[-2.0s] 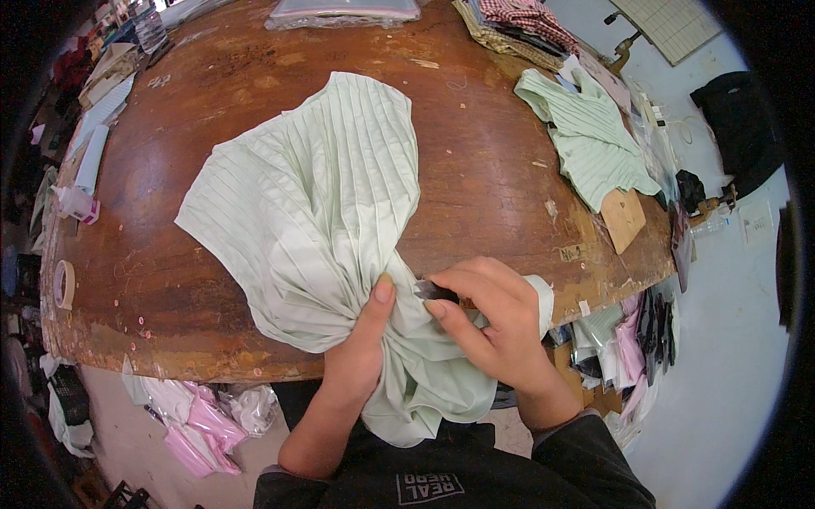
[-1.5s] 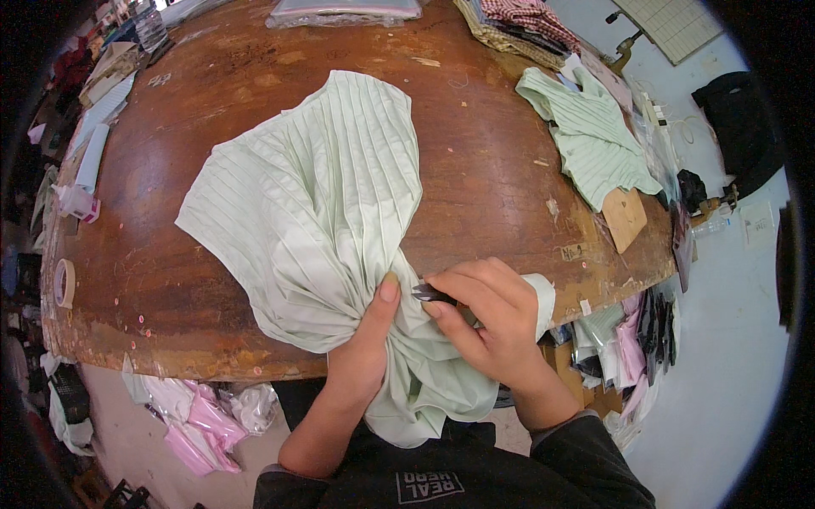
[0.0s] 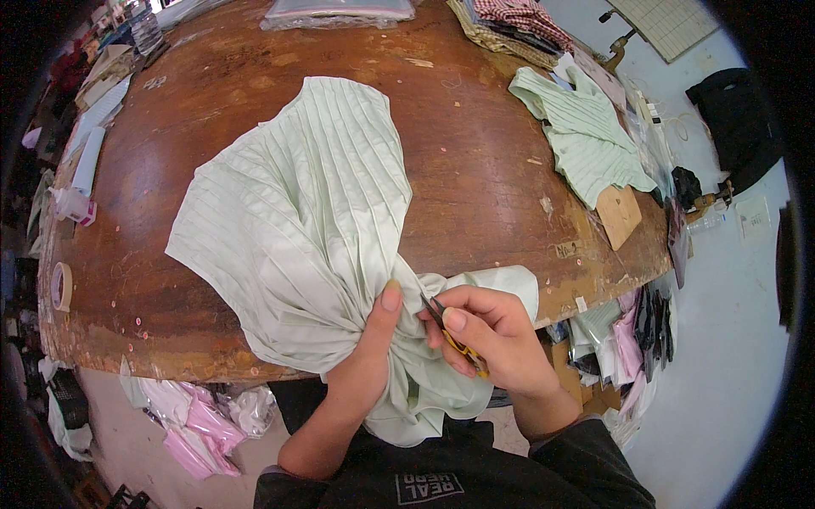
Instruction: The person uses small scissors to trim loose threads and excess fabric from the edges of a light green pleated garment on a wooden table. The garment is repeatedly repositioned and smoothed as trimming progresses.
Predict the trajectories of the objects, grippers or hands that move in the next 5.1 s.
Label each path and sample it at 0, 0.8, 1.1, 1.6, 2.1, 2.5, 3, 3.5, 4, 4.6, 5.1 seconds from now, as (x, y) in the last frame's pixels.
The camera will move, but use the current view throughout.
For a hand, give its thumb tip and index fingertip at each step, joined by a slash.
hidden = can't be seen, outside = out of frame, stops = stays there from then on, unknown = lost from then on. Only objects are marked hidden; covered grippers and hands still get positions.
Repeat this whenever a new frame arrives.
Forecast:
small yellow-handled thread scissors: (451, 333) (447, 329) (448, 333) (481, 297) (502, 280) (443, 337) (444, 353) (455, 330) (443, 285) (417, 283) (459, 296)
left hand: (394, 290)/(360, 258) (392, 286)/(390, 271) (393, 292)/(375, 264) (390, 287)/(365, 258) (377, 286)/(363, 259) (352, 271)/(362, 248) (375, 275)/(361, 249) (377, 261)/(342, 231) (378, 262)/(352, 233) (384, 266)/(363, 239) (385, 267)/(360, 241)
right hand: (446, 312)/(424, 321) (442, 301)/(425, 315) (438, 306)/(423, 313) (442, 284)/(450, 262) (448, 277)/(457, 259) (428, 333)/(423, 310) (421, 340)/(425, 311) (427, 314)/(435, 296) (425, 297)/(437, 263) (415, 296)/(420, 270) (427, 308)/(438, 274)

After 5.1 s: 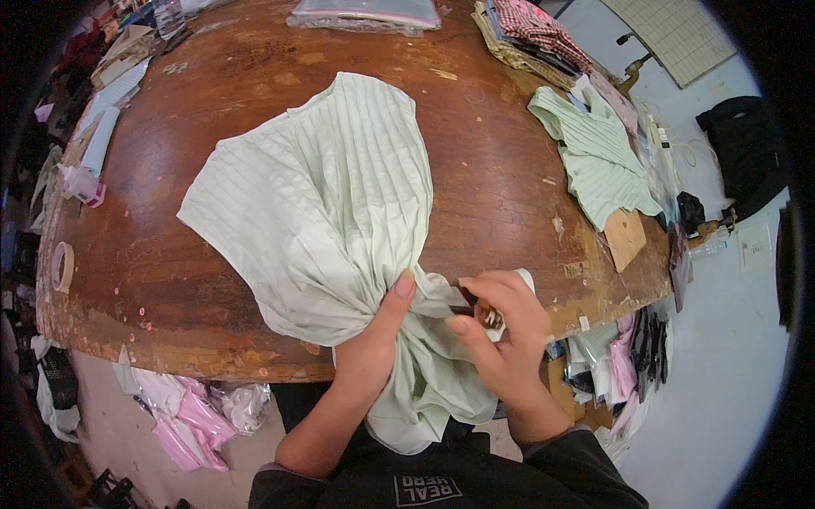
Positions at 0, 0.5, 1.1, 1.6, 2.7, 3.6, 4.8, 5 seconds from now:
small yellow-handled thread scissors: (478, 309) (447, 316) (440, 308) (474, 327) (442, 293) (448, 290) (461, 311) (424, 343)
left hand: (407, 276)/(380, 248) (417, 284)/(394, 255) (418, 284)/(398, 261) (408, 286)/(384, 257) (399, 291)/(377, 262) (406, 298)/(382, 267) (385, 298)/(373, 271) (367, 301)/(367, 279)
right hand: (445, 319)/(459, 286) (450, 321)/(433, 312) (447, 313)/(433, 313) (447, 335)/(456, 298) (443, 301)/(451, 278) (444, 296)/(448, 280) (426, 316)/(438, 287) (410, 350)/(411, 315)

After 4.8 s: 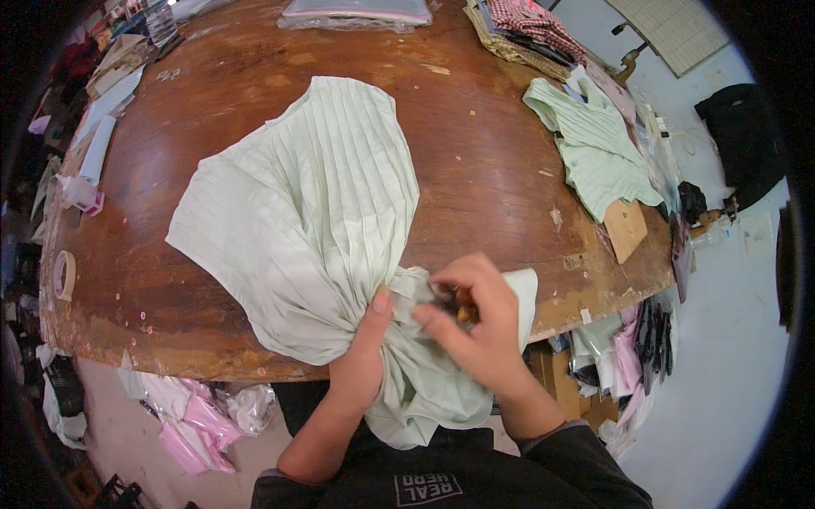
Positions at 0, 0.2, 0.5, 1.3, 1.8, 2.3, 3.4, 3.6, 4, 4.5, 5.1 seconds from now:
light green pleated garment: (331, 257) (332, 258) (325, 261) (334, 259) (333, 257) (335, 258) (342, 262) (342, 257) (371, 228) (358, 237) (370, 230)
small yellow-handled thread scissors: (457, 307) (420, 340) (398, 374) (452, 308) (438, 298) (429, 307) (458, 309) (479, 321) (556, 272) (489, 343) (475, 346)
left hand: (381, 296)/(369, 268) (363, 299)/(364, 277) (353, 298)/(353, 277) (387, 289)/(353, 259) (392, 288)/(362, 256) (393, 295)/(366, 261) (394, 304)/(374, 270) (394, 298)/(375, 267) (367, 246)/(349, 225) (291, 341)/(268, 314) (389, 251)/(391, 281)
right hand: (422, 312)/(433, 283) (408, 348)/(407, 312) (397, 367)/(385, 335) (426, 320)/(445, 286) (430, 312)/(444, 281) (422, 318)/(436, 289) (439, 323)/(459, 288) (437, 324)/(457, 283) (521, 261)/(536, 247) (475, 316)/(483, 296) (466, 322)/(468, 303)

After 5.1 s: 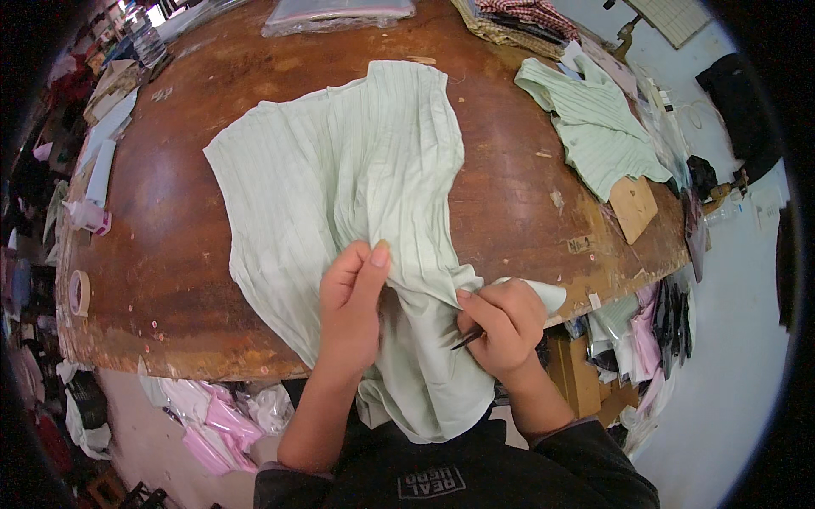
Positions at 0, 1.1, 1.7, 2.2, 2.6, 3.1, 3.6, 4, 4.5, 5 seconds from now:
small yellow-handled thread scissors: (470, 337) (487, 288) (514, 305) (468, 353) (457, 343) (466, 287) (451, 287) (448, 289) (443, 366) (503, 335)
left hand: (376, 246)/(381, 276) (407, 255)/(411, 260) (405, 258)/(399, 271) (434, 258)/(440, 252) (428, 254)/(430, 245) (428, 260)/(428, 253) (429, 261)/(430, 252) (430, 260)/(432, 252) (406, 267)/(413, 243) (425, 267)/(419, 249)
right hand: (461, 313)/(459, 294) (444, 296)/(455, 288) (461, 291)/(468, 268) (461, 325)/(451, 302) (452, 340)/(440, 301) (457, 298)/(470, 268) (450, 298)/(459, 273) (451, 300)/(460, 275) (425, 355)/(428, 316) (458, 354)/(482, 292)

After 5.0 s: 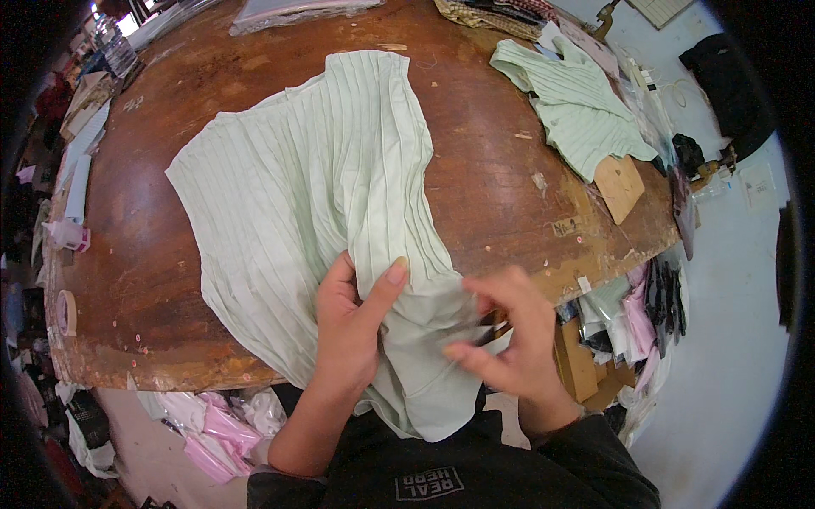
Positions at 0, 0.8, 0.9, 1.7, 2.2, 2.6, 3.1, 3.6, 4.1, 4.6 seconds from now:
small yellow-handled thread scissors: (488, 330) (470, 283) (465, 276) (445, 290) (444, 294) (433, 294) (431, 295) (459, 342) stops
left hand: (401, 261)/(394, 241) (404, 269)/(395, 260) (401, 271)/(393, 258) (397, 269)/(393, 253) (397, 270)/(394, 252) (399, 273)/(393, 254) (404, 272)/(398, 258) (417, 285)/(410, 264) stops
right hand: (441, 351)/(463, 285) (441, 290)/(452, 264) (437, 289)/(449, 259) (439, 303)/(447, 273) (436, 308)/(446, 277) (431, 306)/(439, 280) (435, 304)/(443, 286) (457, 324)/(439, 315) (457, 318)/(439, 314) (449, 310)/(438, 309)

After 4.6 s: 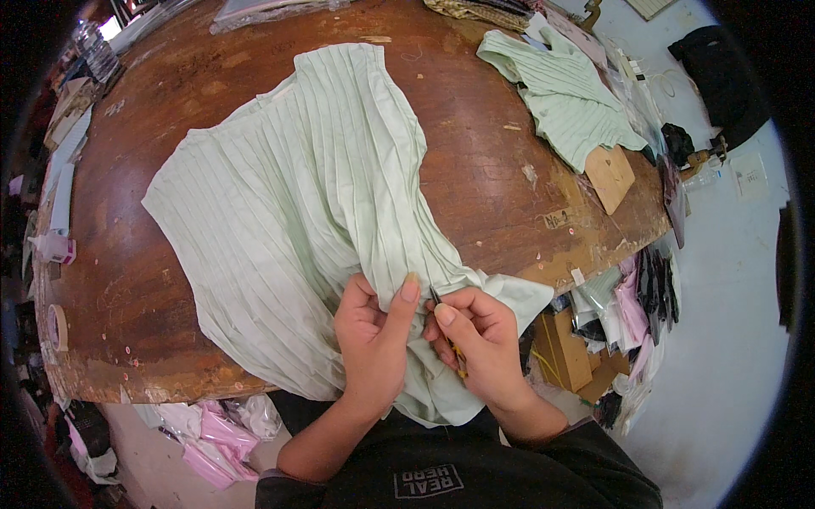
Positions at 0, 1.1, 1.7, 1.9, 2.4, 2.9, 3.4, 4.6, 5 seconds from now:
small yellow-handled thread scissors: (450, 338) (442, 348) (454, 330) (451, 343) (453, 339) (450, 336) (472, 344) (442, 293) (448, 290)
left hand: (411, 286)/(400, 264) (395, 273)/(395, 255) (411, 278)/(400, 257) (417, 278)/(404, 261) (420, 277)/(411, 262) (420, 276)/(412, 262) (417, 276)/(410, 261) (409, 277)/(402, 253) (410, 276)/(402, 253)
right hand: (441, 309)/(429, 308) (418, 358)/(430, 323) (458, 329)/(439, 318) (448, 324)/(429, 320) (453, 318)/(434, 313) (445, 310)/(435, 314) (444, 352)/(462, 311) (450, 306)/(454, 278) (454, 302)/(459, 274)

